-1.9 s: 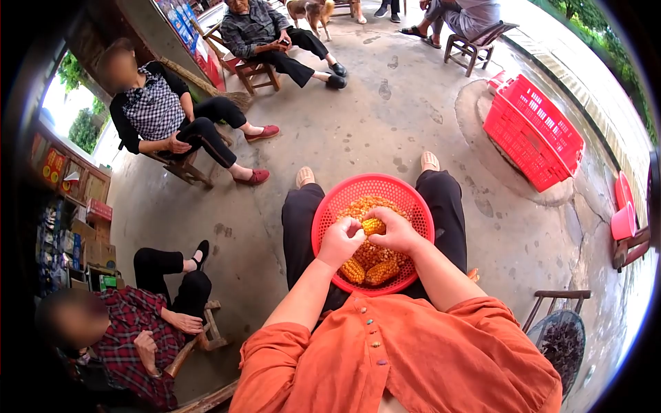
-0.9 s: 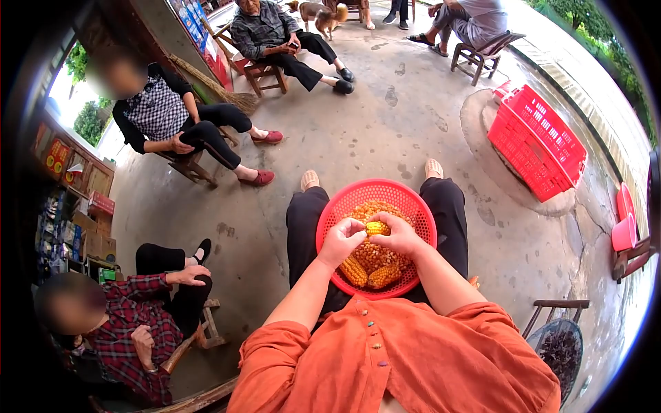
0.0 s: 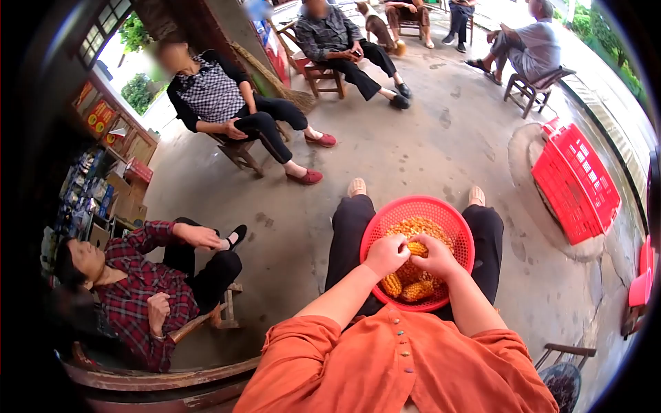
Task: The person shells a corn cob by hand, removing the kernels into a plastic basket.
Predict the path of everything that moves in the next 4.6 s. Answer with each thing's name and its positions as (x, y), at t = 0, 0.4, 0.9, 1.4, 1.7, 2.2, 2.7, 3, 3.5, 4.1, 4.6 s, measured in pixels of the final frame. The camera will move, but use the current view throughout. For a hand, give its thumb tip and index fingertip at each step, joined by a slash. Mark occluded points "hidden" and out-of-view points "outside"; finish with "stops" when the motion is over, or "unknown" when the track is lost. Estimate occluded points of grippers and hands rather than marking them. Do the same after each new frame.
right hand: (413, 258)/(412, 242) (413, 255)/(414, 239) (414, 254)/(413, 240) (414, 260)/(411, 248) (413, 261)/(411, 248) (413, 255)/(412, 244) (418, 247)/(415, 232) (420, 242)/(418, 230) (421, 243)/(420, 229) (416, 249)/(415, 234) (415, 250)/(413, 236)

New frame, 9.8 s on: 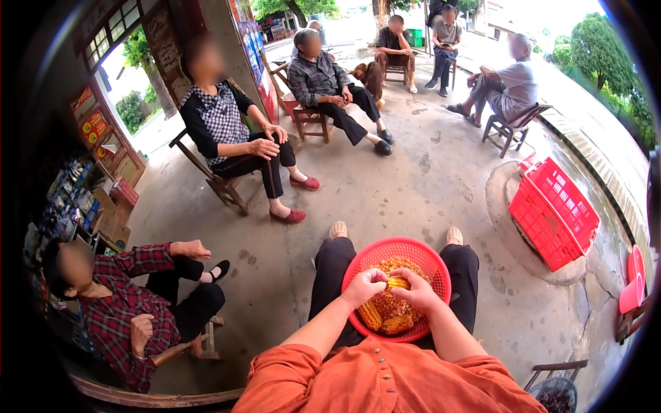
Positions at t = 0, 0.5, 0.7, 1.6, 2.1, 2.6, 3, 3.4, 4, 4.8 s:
right hand: (394, 290)/(393, 275) (472, 295)/(463, 300) (463, 289)/(449, 295) (391, 276)/(388, 272) (395, 277)/(393, 274) (391, 281)/(392, 275) (390, 281)/(391, 275) (395, 278)/(393, 274) (400, 273)/(397, 270) (398, 280)/(396, 269)

